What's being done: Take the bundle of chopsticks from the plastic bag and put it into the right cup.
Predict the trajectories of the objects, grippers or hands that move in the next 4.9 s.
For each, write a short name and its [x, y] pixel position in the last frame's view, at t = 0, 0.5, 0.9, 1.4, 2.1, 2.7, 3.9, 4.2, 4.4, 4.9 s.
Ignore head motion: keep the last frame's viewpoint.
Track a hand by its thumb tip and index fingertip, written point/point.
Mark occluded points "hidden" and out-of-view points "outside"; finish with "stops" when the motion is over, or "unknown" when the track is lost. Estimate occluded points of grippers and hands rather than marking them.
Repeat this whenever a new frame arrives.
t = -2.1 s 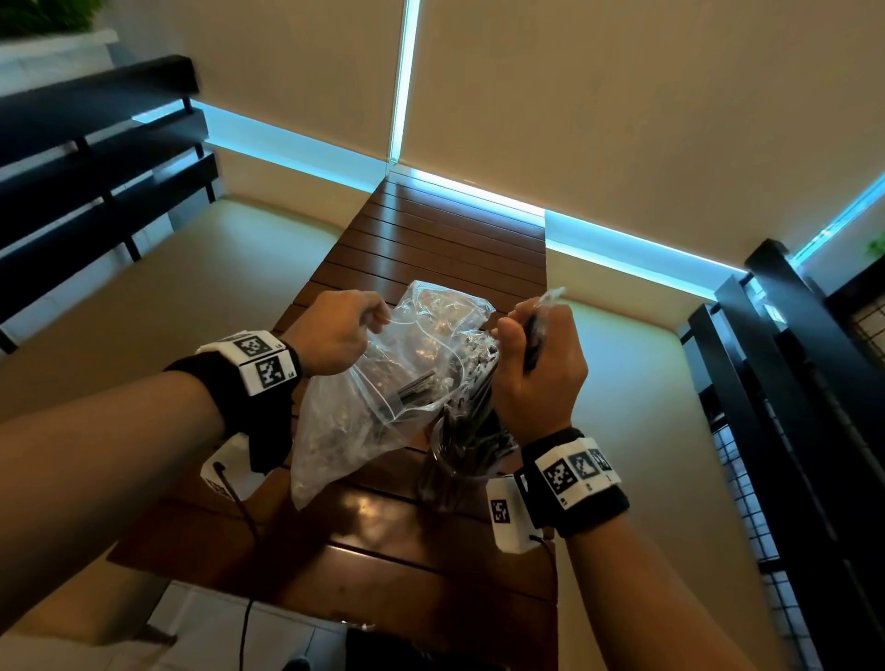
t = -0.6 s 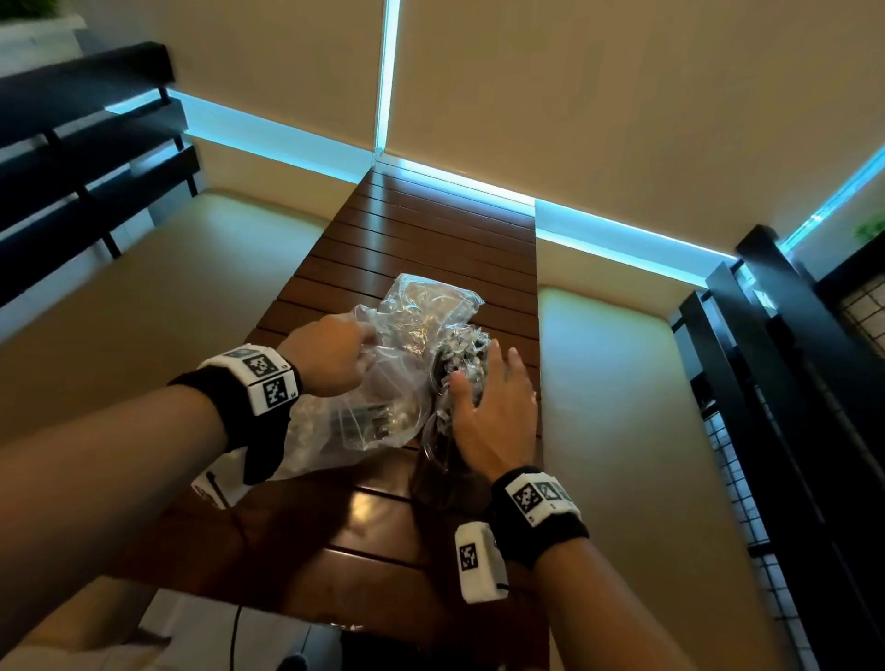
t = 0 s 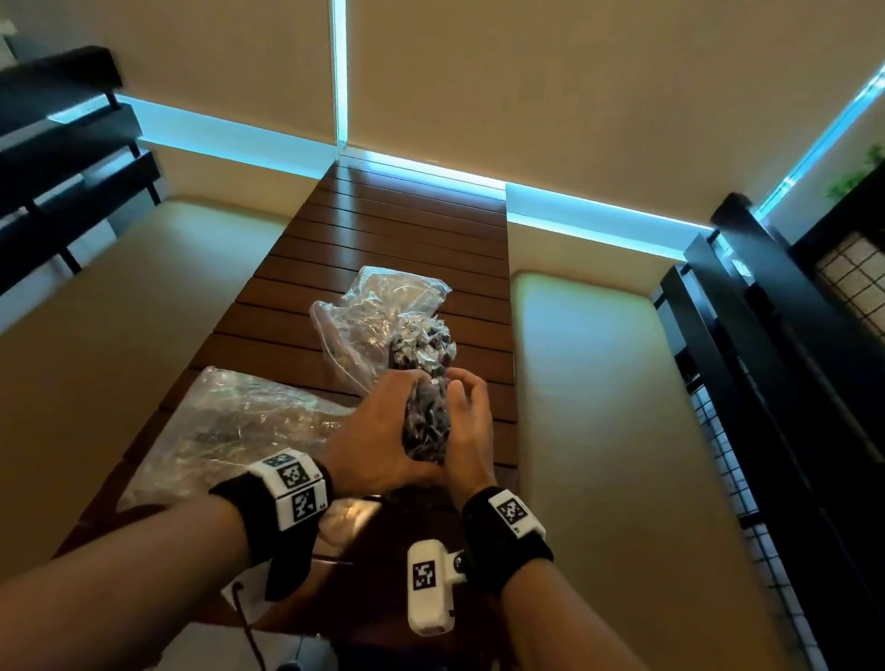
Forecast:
large clear plastic zip bag: [242, 432] [242, 432] [242, 432] [242, 432] [242, 432] [290, 455] [190, 367] [114, 349] [101, 349] [199, 345]
clear cup of wrapped chopsticks: [426, 432] [435, 435] [442, 440] [439, 442] [436, 445] [397, 457] stops
left hand: [449, 471]/[436, 380] [458, 451]/[440, 389] [469, 468]/[446, 409] [479, 429]/[470, 398] [423, 406]/[425, 432] [323, 452]/[343, 397] [202, 339]/[213, 334] [179, 317]/[193, 303] [168, 318]/[178, 306] [193, 348]/[186, 332]
right hand: [449, 377]/[442, 376] [411, 485]/[450, 383] [409, 443]/[442, 403] [390, 454]/[409, 433] [385, 455]/[430, 405] [379, 470]/[468, 372] [283, 351]/[283, 342] [276, 368]/[294, 365] [282, 377]/[302, 379] [309, 322]/[333, 330]

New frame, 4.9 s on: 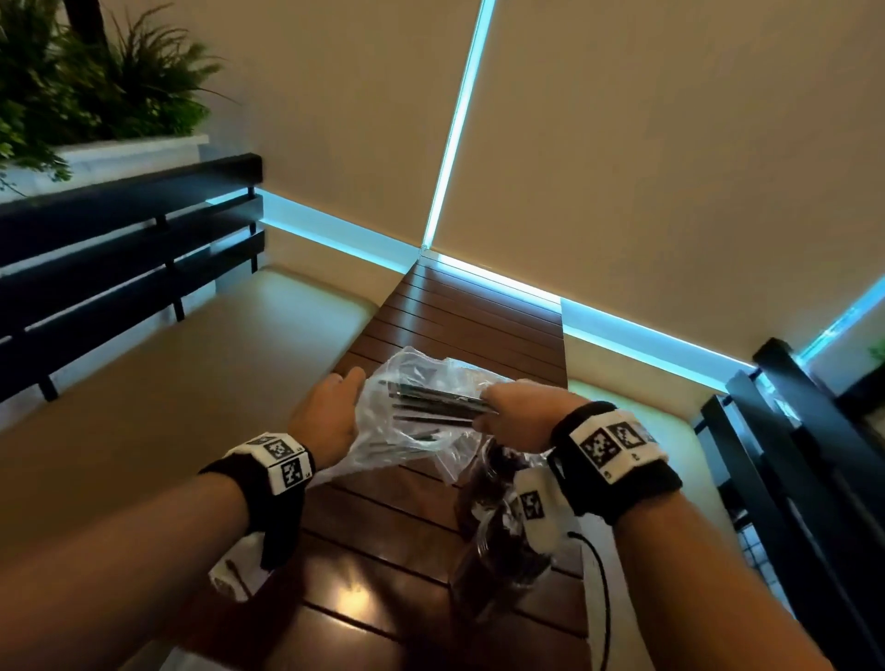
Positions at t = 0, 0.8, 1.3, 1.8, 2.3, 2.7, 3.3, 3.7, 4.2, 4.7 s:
large clear plastic zip bag: [401, 422] [376, 479] stops
bundle of wrapped black chopsticks: [445, 404] [481, 317] [533, 314] [509, 406] [503, 422] [517, 457] [521, 500] [521, 482] [521, 461] [506, 468]
left hand: [350, 416]/[356, 404] [509, 261]/[501, 289] [590, 305]/[550, 320] [548, 411]/[520, 414] [537, 422]/[514, 422] [547, 459]/[531, 461] [559, 507]/[532, 516] [558, 488]/[530, 483] [571, 445]/[538, 455] [551, 454]/[520, 471]
right hand: [473, 415]/[484, 423] [483, 380]/[492, 369] [550, 357]/[480, 375] [520, 461]/[546, 450] [509, 520]/[525, 508] [523, 513]/[531, 498] [567, 482]/[578, 457] [554, 503]/[572, 475] [511, 541]/[550, 490] [509, 540]/[544, 495]

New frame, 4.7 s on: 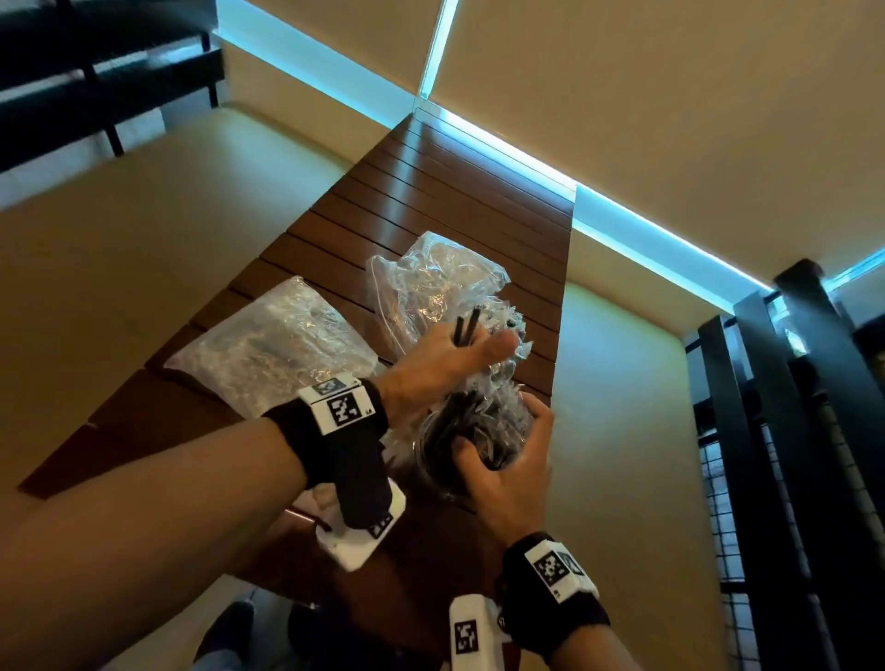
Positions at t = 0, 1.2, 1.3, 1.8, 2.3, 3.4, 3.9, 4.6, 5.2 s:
large clear plastic zip bag: [277, 349] [277, 349] [277, 349] [277, 349] [277, 349] [313, 388] [289, 333] [205, 294] [283, 275]
bundle of wrapped black chopsticks: [459, 360] [421, 344] [409, 338] [438, 362] hidden hidden hidden hidden hidden
left hand: [523, 346]/[481, 366] [433, 187]/[427, 269] [430, 176]/[422, 260] [444, 194]/[440, 288] [519, 367]/[522, 334] [330, 440]/[395, 358] [304, 329]/[335, 315] [302, 274]/[312, 278] [273, 226]/[298, 227]
right hand: [456, 443]/[509, 398] [451, 453]/[495, 404] [449, 452]/[495, 404] [457, 448]/[499, 405] [443, 436]/[498, 402] [410, 353]/[420, 354] [379, 358]/[375, 368] [260, 272]/[255, 261] [382, 289]/[406, 306]

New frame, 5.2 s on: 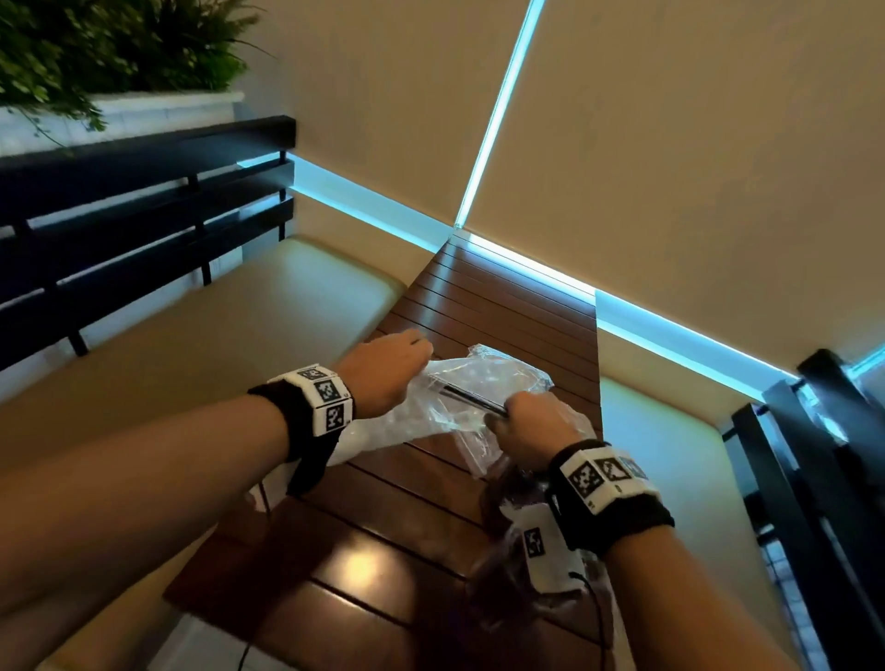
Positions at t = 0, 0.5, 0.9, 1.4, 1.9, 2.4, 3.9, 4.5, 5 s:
large clear plastic zip bag: [422, 412] [439, 467] [388, 467] stops
thin bundle of wrapped black chopsticks: [477, 401] [549, 365] [549, 365] [664, 383] [584, 485] [536, 481] hidden hidden hidden
left hand: [397, 368]/[417, 369] [469, 471]/[463, 433] [568, 293]/[563, 323] [707, 254]/[677, 321] [641, 393]/[594, 432] [560, 384]/[536, 435] [620, 513]/[577, 450] [627, 548]/[574, 488] [626, 526]/[574, 494]
right hand: [481, 415]/[500, 427] [545, 411]/[575, 454] [541, 413]/[564, 438] [677, 405]/[597, 399] [559, 605]/[596, 481] [532, 551]/[579, 507] [536, 552]/[563, 515] [519, 569]/[527, 551] [517, 575]/[530, 536]

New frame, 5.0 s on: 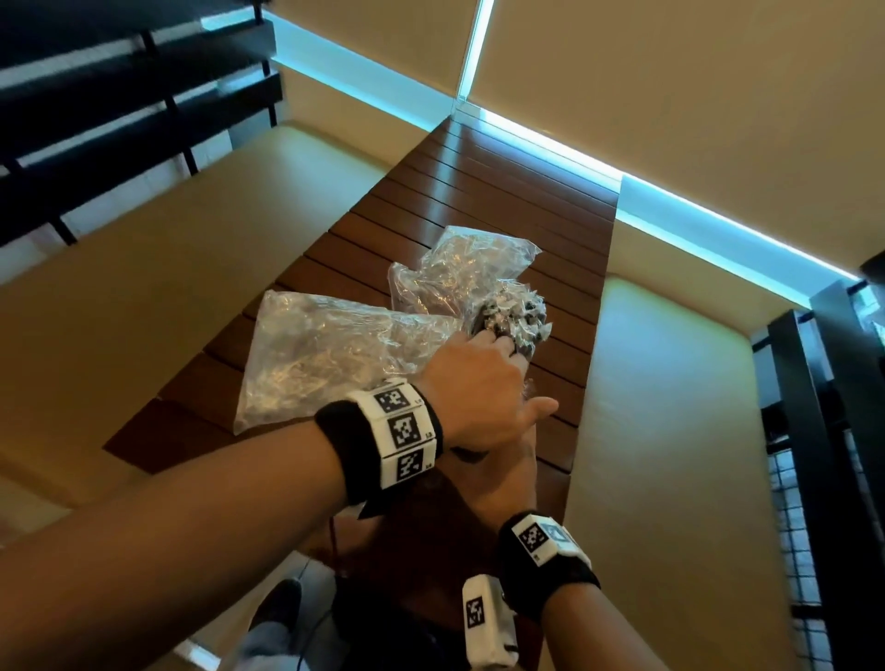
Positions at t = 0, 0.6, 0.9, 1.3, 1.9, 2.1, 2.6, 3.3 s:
clear cup of wrapped chopsticks: hidden hidden hidden [462, 385] [486, 398] [539, 404] [565, 338] [580, 336]
clear cup of wrapped chopsticks: [507, 321] [507, 321] [507, 321] [507, 321] [504, 320] [518, 333] [532, 280] [536, 288]
left hand: [555, 396]/[512, 367] [546, 417]/[514, 397] [569, 416]/[550, 369] [406, 372]/[425, 314] [503, 355]/[493, 295] [516, 377]/[503, 311] [542, 310]/[499, 242] [545, 321]/[523, 272]
right hand: [433, 443]/[463, 409] [452, 425]/[472, 404] [436, 434]/[479, 384] [460, 441]/[527, 412] [437, 439]/[522, 418] [488, 436]/[561, 434] [530, 374]/[589, 361] [545, 362]/[609, 357]

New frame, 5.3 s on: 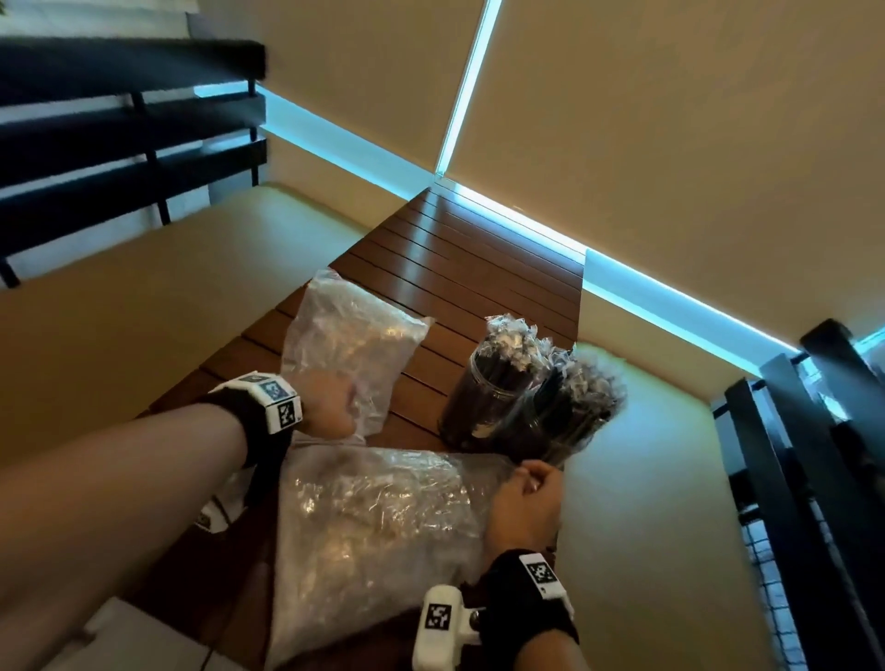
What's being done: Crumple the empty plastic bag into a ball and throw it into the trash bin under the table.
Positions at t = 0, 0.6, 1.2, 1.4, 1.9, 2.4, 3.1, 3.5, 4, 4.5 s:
large clear plastic zip bag: [380, 526] [373, 567] [380, 507] [367, 515] [359, 531] [378, 521] [362, 524] [365, 521] [391, 483] [407, 514]
smaller clear plastic zip bag: [350, 346] [322, 355] [322, 355] [322, 355] [322, 355] [322, 355] [322, 355] [322, 355] [322, 355] [323, 342]
left hand: [358, 427]/[346, 420] [352, 563]/[360, 496] [246, 559]/[315, 519] [275, 555]/[307, 539] [327, 539]/[328, 511] [328, 537]/[351, 519] [353, 552]/[359, 505] [361, 498]/[353, 465] [400, 467]/[405, 470] [338, 435]/[358, 400]
right hand: [527, 473]/[524, 464] [499, 547]/[510, 542] [315, 635]/[332, 573] [328, 614]/[343, 567] [350, 626]/[357, 590] [408, 560]/[403, 559] [407, 522]/[411, 520] [391, 534]/[410, 508] [445, 415]/[426, 430] [448, 446]/[462, 445]

